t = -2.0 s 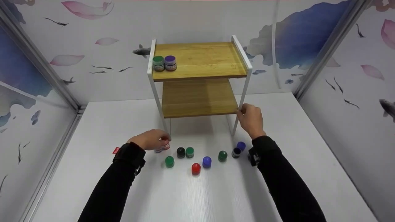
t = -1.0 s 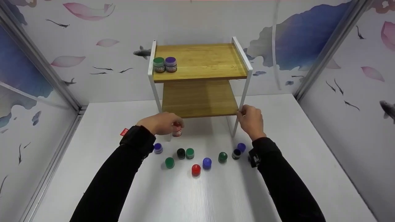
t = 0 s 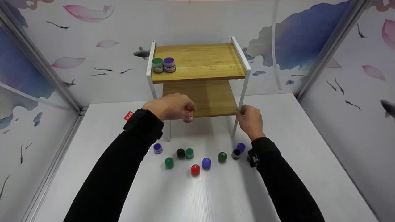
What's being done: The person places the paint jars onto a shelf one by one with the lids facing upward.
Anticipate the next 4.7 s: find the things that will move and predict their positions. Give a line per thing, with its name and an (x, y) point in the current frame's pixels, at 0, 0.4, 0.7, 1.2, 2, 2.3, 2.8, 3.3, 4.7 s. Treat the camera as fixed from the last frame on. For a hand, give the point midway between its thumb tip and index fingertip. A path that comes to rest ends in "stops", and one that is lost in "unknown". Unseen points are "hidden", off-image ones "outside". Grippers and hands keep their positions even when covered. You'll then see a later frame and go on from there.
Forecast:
orange-red paint jar: (188, 115) (192, 108) (193, 99) (186, 73) (183, 63) stops
left hand: (197, 117) (199, 110) (201, 100) (195, 73) (191, 60) (190, 62) (189, 63) (192, 62) (193, 108)

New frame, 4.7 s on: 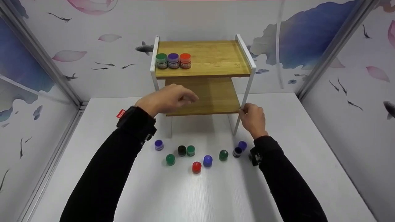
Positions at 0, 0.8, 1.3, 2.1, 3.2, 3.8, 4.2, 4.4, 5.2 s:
left hand: (197, 105) (175, 132) (166, 141) (166, 145) (166, 146) (167, 146) (168, 145) (168, 145) (174, 146)

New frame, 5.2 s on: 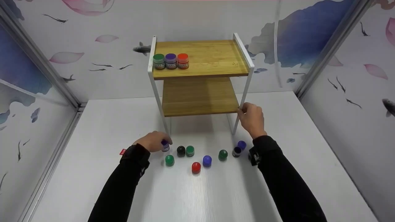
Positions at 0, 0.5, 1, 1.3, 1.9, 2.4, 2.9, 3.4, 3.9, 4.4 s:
blue paint jar: (165, 146) (168, 144) (171, 141) (172, 140) (178, 133) (183, 123) (188, 111) (192, 97) (196, 80) (199, 71)
left hand: (173, 147) (177, 146) (179, 144) (180, 142) (185, 135) (190, 126) (195, 114) (197, 101) (202, 83) (206, 72)

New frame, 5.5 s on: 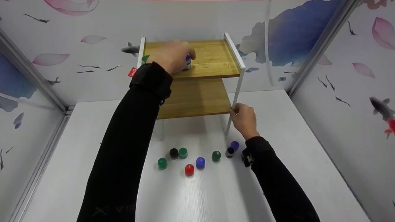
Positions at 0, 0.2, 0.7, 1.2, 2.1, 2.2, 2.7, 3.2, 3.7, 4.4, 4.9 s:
left hand: (192, 62) (192, 62) (194, 61) (196, 62) (193, 105) (193, 111) (186, 134) (171, 151) (169, 163) (168, 164) (165, 159)

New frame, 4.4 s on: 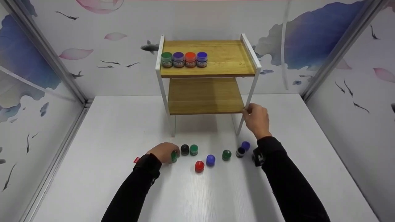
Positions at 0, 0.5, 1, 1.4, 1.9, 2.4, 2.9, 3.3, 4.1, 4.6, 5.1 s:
green paint jar: (173, 157) (170, 154) (172, 152) (173, 152) (175, 152) (174, 152) (175, 153) (175, 153) (174, 149) (175, 145) (180, 141)
left hand: (179, 160) (176, 155) (177, 153) (178, 152) (179, 150) (181, 150) (181, 152) (181, 152) (180, 148) (182, 145) (187, 141)

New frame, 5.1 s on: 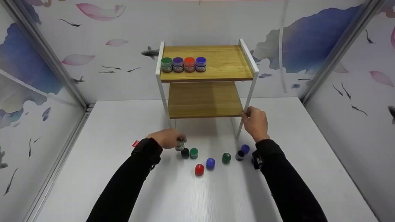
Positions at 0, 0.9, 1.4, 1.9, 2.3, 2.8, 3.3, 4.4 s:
green paint jar: (180, 144) (197, 133) (205, 124) (212, 112) (216, 96) (216, 71) (213, 65) (214, 64)
left hand: (186, 144) (204, 133) (211, 124) (218, 113) (223, 98) (224, 73) (220, 65) (218, 63)

